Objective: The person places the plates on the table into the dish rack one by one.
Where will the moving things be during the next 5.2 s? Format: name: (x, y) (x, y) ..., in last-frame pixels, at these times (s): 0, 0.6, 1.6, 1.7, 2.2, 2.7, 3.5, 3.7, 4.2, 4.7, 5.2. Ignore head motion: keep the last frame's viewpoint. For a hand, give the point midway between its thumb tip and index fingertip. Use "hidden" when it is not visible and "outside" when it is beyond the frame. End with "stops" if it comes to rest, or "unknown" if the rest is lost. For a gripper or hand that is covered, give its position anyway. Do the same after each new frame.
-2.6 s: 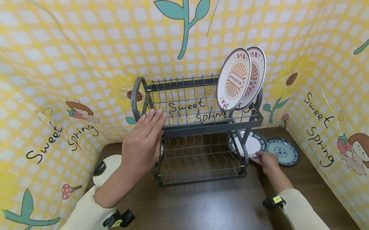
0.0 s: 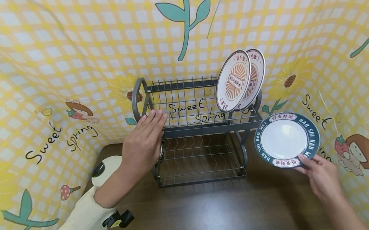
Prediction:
white plate with dark teal lettered rim: (287, 141) (281, 147) (246, 142) (243, 140) (240, 120) (258, 74) (244, 46) (239, 46) (229, 55) (223, 69) (219, 74)
right hand: (292, 150) (287, 153) (262, 148) (261, 148) (258, 137) (270, 105) (251, 78) (245, 76) (236, 77) (227, 85) (223, 88)

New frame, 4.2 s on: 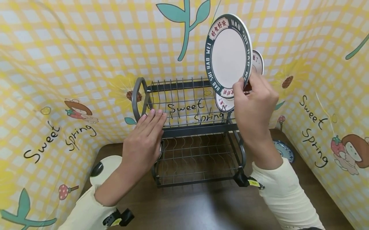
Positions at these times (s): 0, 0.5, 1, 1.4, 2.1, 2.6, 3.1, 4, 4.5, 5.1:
white plate with dark teal lettered rim: (228, 56) (222, 69) (219, 74) (216, 79) (217, 81) (220, 81) stops
right hand: (236, 78) (227, 85) (223, 88) (219, 91) (222, 87) (225, 87) (224, 84) (249, 115) (247, 118) (246, 119)

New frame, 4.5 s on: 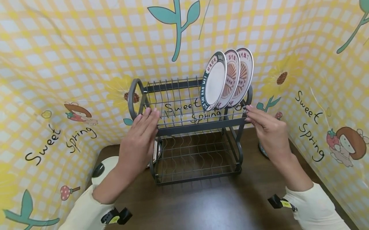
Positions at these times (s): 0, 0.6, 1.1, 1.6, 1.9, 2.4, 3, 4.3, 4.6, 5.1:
white plate with orange sunburst pattern: (157, 152) (157, 152) (157, 152) (144, 148) (145, 148) (138, 146) (116, 144) (106, 149) (125, 152) (157, 149)
left hand: (151, 121) (127, 167) (130, 169) (130, 163) (132, 164) (126, 162) (103, 161) (110, 160) (120, 158) (137, 152)
right hand: (239, 115) (239, 116) (239, 116) (239, 117) (239, 117) (239, 116) (240, 117) (239, 117) (240, 117) (235, 128)

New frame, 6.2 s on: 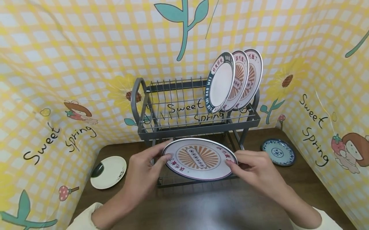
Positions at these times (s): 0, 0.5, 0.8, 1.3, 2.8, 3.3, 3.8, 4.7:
white plate with orange sunburst pattern: (199, 158) (222, 124) (236, 98) (230, 68) (203, 81) (204, 82) (205, 82) (208, 83)
left hand: (166, 148) (153, 122) (155, 122) (158, 123) stops
right hand: (222, 166) (243, 140) (255, 125) (243, 98) (205, 90) (206, 93) (206, 93) (210, 90)

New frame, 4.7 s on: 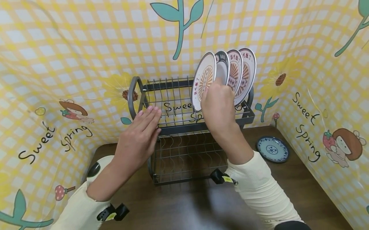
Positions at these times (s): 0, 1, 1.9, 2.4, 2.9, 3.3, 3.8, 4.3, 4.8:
cream plate with dark green patch and flowers: (100, 167) (100, 167) (100, 167) (100, 167) (100, 167) (114, 161) (112, 162) (110, 162) (110, 159)
left hand: (155, 121) (156, 121) (146, 120) (99, 155) (84, 181) (90, 179) (88, 183) (82, 181) (81, 174)
right hand: (205, 88) (218, 101) (238, 114) (239, 116) stops

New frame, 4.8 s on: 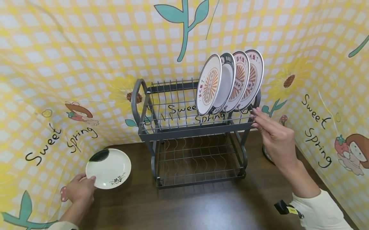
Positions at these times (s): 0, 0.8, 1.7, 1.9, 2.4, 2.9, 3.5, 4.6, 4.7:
cream plate with dark green patch and flowers: (108, 169) (130, 169) (176, 160) (188, 160) (195, 158) (214, 130) (219, 88) (194, 73) (193, 75)
left hand: (86, 175) (109, 165) (151, 156) (160, 156) (165, 148) (152, 127) (155, 125) (156, 126) unknown
right hand: (245, 121) (245, 120) (226, 138) (210, 152) (211, 159) (233, 144) (234, 111) (198, 79) (197, 80)

